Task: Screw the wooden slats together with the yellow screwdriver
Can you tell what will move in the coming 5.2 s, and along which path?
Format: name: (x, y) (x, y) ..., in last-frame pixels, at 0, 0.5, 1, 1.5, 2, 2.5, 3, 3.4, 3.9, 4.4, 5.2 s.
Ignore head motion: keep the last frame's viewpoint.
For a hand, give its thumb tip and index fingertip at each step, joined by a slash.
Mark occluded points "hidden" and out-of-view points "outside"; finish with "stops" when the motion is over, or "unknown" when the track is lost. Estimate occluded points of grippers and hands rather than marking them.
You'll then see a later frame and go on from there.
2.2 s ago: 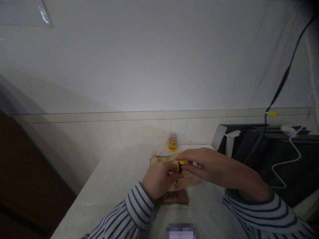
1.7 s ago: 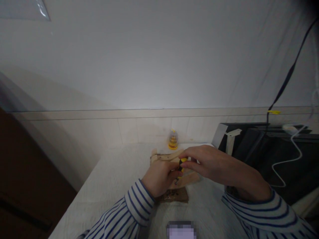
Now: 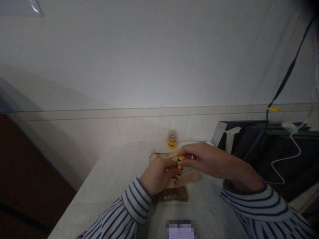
right hand: (180, 161)/(179, 162) (179, 162)/(178, 162) (180, 160)/(172, 163) (178, 161)/(176, 161) (178, 161)/(176, 160) (181, 163)/(175, 164) (178, 163)/(177, 161) (177, 163)/(178, 162) (179, 163)/(173, 160) (178, 164)/(181, 163) (177, 163)/(182, 163)

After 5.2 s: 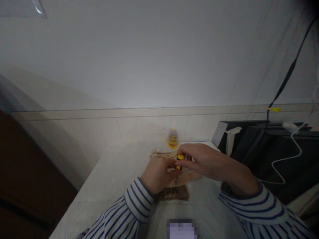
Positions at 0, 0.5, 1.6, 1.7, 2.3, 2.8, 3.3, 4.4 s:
right hand: (178, 162)/(182, 162) (181, 164)/(175, 161) (181, 161)/(183, 162) (181, 161)/(183, 162) (180, 164)/(175, 161) (181, 162)/(179, 162) (179, 161)/(182, 163) (181, 163)/(178, 163)

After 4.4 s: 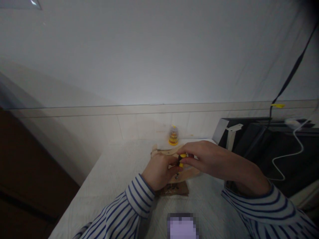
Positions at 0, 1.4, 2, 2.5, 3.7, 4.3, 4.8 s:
right hand: (182, 160)/(179, 160) (182, 161)/(176, 159) (183, 160)/(182, 161) (181, 160)/(179, 160) (187, 209)/(193, 206) (183, 156)/(176, 147) (184, 160)/(182, 163)

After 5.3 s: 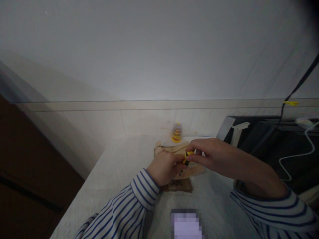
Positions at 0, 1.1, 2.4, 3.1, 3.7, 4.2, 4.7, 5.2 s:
right hand: (187, 157)/(193, 159) (190, 157)/(178, 154) (184, 156)/(182, 156) (189, 156)/(177, 154) (187, 156)/(187, 157) (186, 157)/(181, 152) (187, 156)/(179, 156) (184, 157)/(183, 157)

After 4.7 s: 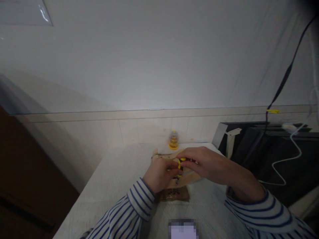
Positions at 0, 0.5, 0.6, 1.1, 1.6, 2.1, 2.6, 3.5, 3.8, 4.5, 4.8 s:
right hand: (182, 163)/(175, 164) (179, 165)/(178, 165) (179, 165)/(179, 165) (178, 165)/(176, 164) (181, 165)/(175, 165) (180, 166)/(182, 166) (179, 166)/(184, 167) (182, 164)/(177, 166) (182, 164)/(180, 164) (179, 166)/(184, 166) (179, 166)/(179, 163)

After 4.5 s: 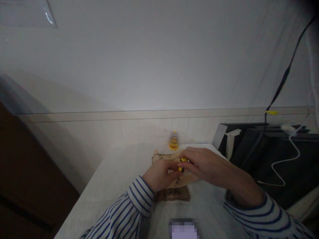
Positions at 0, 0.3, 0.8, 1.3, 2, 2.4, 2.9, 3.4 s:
right hand: (180, 165)/(184, 165) (180, 166)/(180, 163) (182, 165)/(177, 165) (180, 166)/(182, 166) (180, 169)/(177, 164) (182, 166)/(177, 166) (181, 167)/(182, 166) (181, 167)/(186, 168)

